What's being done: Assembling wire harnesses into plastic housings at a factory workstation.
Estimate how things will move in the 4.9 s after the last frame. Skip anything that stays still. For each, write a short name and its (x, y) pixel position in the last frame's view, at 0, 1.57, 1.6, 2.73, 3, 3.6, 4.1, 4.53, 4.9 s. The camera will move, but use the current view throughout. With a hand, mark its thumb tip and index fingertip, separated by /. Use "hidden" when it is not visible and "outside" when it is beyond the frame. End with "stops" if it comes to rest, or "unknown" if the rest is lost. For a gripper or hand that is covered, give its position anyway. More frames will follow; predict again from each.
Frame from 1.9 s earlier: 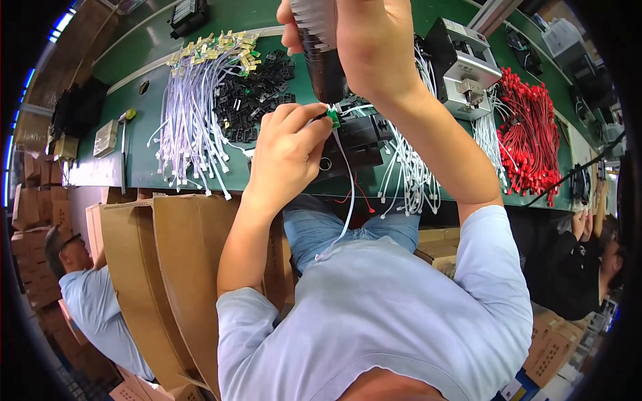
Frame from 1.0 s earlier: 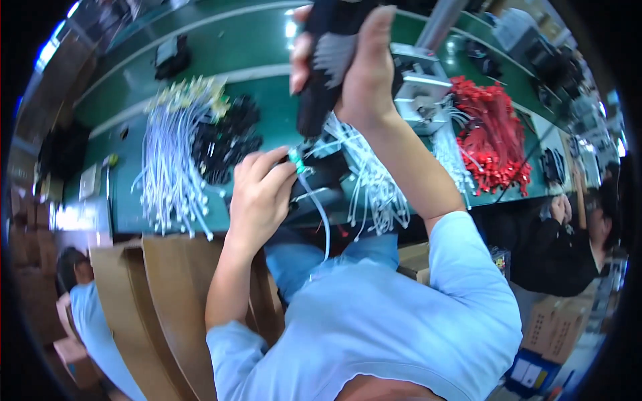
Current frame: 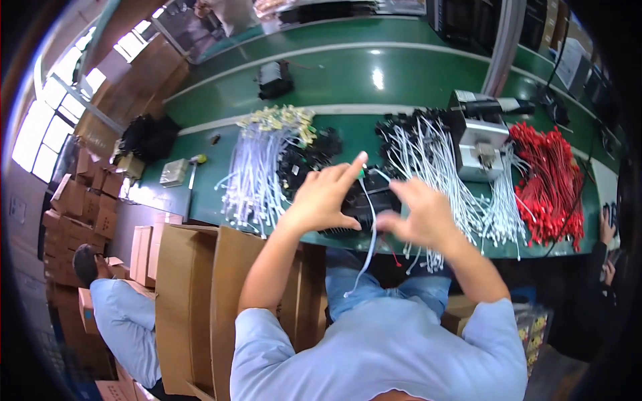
black plastic housing with heat sink: (361, 206) (390, 61) (390, 61) (417, 64) stops
white wire with black switch: hidden hidden hidden hidden hidden hidden (539, 183) (561, 182) (537, 191)
left hand: (350, 226)/(359, 155) (384, 154)/(383, 155) (384, 153)/(382, 154) (368, 149)/(367, 156) (365, 148)/(365, 154) (374, 153)/(371, 156) (380, 151)/(377, 154) stops
right hand: (385, 210)/(396, 182) (402, 82)/(396, 57) (401, 81)/(395, 56) (519, 164)/(521, 169) (505, 162)/(509, 164) (522, 147)/(523, 149) (565, 145)/(560, 135) (610, 133)/(600, 109) unknown

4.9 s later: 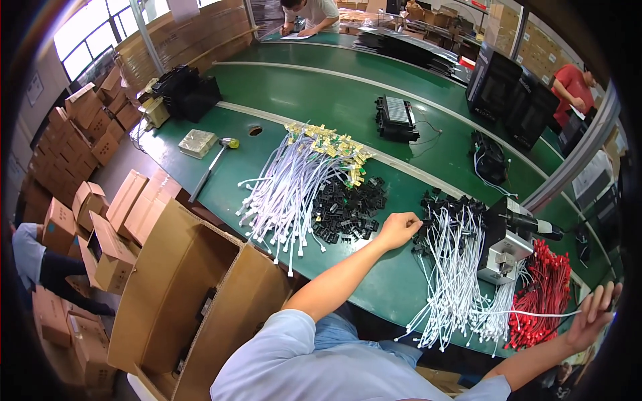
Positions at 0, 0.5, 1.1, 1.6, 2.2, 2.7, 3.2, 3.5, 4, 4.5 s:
white wire with black switch: (537, 315) (469, 307) (385, 288) (364, 286) (361, 280) (351, 283) (326, 273) (343, 280) (347, 279) (357, 270)
small black plastic clip: hidden hidden hidden hidden hidden (383, 252) (393, 276) (391, 285) stops
left hand: (420, 223)/(416, 223) (434, 271)/(456, 264) (366, 290)/(369, 286) (374, 236)/(378, 231) (383, 225)/(389, 216) (383, 248)/(391, 245) (385, 281)/(390, 272) (388, 291)/(393, 260) (385, 289)/(386, 260) (387, 287)/(408, 259)

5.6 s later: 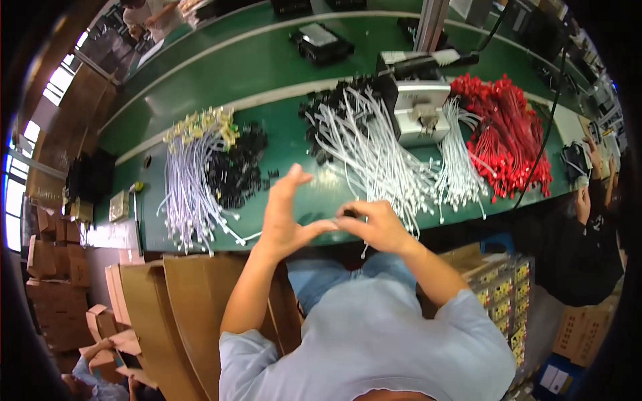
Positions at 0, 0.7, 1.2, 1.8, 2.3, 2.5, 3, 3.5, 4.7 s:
black plastic housing with heat sink: (321, 43) (321, 43) (337, 42) (269, 67) (120, 179) (134, 189) (162, 178) (166, 200) (218, 198)
white wire with black switch: (256, 236) (332, 196) (344, 222) (354, 245) (338, 221) hidden hidden hidden hidden
small black plastic clip: (349, 214) (353, 226) (356, 235) (360, 203) (269, 174) (273, 184) (256, 221) hidden (388, 188)
left hand: (325, 209)/(300, 161) (321, 49)/(308, 53) (330, 35)/(325, 46) (253, 12)/(256, 17) (75, 176)/(89, 178) (90, 191)/(95, 181) (121, 195)/(129, 173) (118, 226)/(126, 210) (176, 225)/(168, 164)
right hand: (341, 223)/(340, 217) (400, 252)/(386, 219) (351, 250)/(335, 233) (361, 193)/(344, 198) (257, 187)/(267, 172) (262, 198)/(270, 189) (244, 226)/(245, 214) (246, 201)/(259, 190) (398, 182)/(366, 176)

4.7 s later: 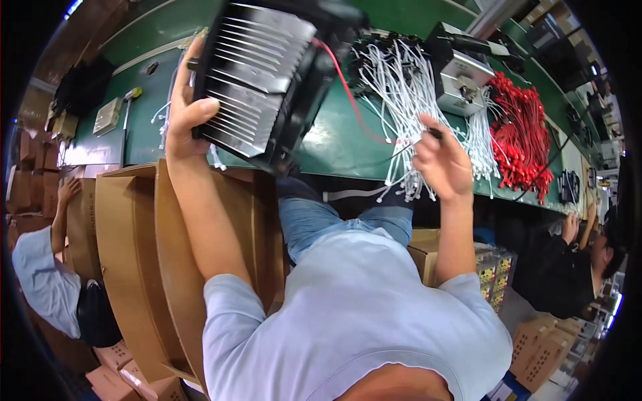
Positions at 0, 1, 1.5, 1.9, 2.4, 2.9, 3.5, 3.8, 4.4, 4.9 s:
black plastic housing with heat sink: (269, 82) (362, 136) (367, 147) (368, 152) (356, 143) (355, 144) (354, 143) (354, 140) (355, 139) (359, 143)
small black plastic clip: (434, 132) (382, 105) (382, 111) (383, 115) (384, 111) (383, 111) (381, 110) (382, 108) (381, 107) hidden
green circuit board with white cable: hidden hidden hidden hidden hidden hidden hidden (226, 22) hidden (384, 103)
left hand: (208, 97)/(211, 39) (340, 158)/(366, 115) (340, 176)/(379, 116) (344, 180)/(369, 115) (317, 99)/(320, 83) (316, 62)/(307, 51) (253, 46)/(256, 44) (229, 29)/(228, 22) unknown
right hand: (447, 128)/(415, 115) (387, 114)/(385, 94) (392, 123)/(388, 104) (388, 129)/(387, 106) (390, 121)/(388, 99) (389, 120)/(387, 99) (387, 120)/(386, 98) (386, 118)/(385, 97) (386, 118)/(383, 98) (385, 111)/(378, 93)

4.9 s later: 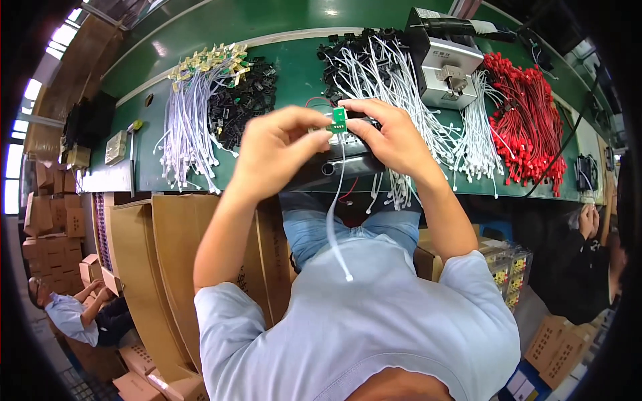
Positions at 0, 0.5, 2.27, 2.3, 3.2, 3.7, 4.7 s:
black and grey electric screwdriver: (461, 26) (461, 26) (494, 53) (490, 54) (312, 53) (325, 54) (453, 2)
black plastic housing with heat sink: (331, 160) (336, 161) (346, 154) stops
left hand: (319, 132)/(320, 118) (321, 146)/(330, 132) (316, 140)/(326, 128) (317, 140)/(326, 127) (321, 142)/(332, 128) (322, 144)/(333, 128) (319, 145)/(326, 121)
right hand: (351, 124)/(342, 106) (351, 128)/(342, 109) (529, 53)/(500, 27) (524, 51)/(496, 28) outside outside/(297, 0) outside

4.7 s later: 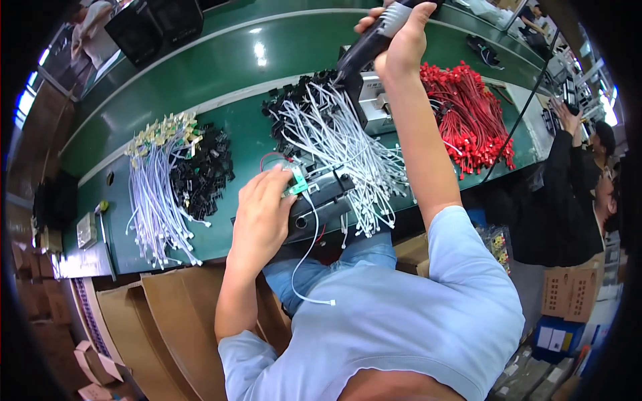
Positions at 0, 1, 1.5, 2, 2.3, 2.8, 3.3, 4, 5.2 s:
black and grey electric screwdriver: (379, 32) (387, 55) stops
black plastic housing with heat sink: (313, 204) (291, 194) (318, 186) (325, 150) (347, 107) outside (256, 39) (270, 37) (270, 37)
green circuit board with white cable: (298, 181) (280, 174) (304, 158) (310, 128) (319, 97) outside (239, 42) (253, 46) (253, 46)
left hand: (286, 197)/(289, 174) (268, 173)/(256, 128) (311, 219)/(294, 142) (284, 229)/(254, 133) (260, 194)/(256, 186) (280, 115)/(277, 119) (286, 116)/(286, 127) (285, 112)/(286, 120) (289, 128)/(283, 124)
right hand: (421, 7)/(382, 4) (313, 220)/(323, 170) (359, 194)/(358, 179) (372, 175)/(366, 136) (372, 122)/(290, 19) outside (255, 56)/(246, 29) (304, 184)/(291, 163) (328, 197)/(322, 182)

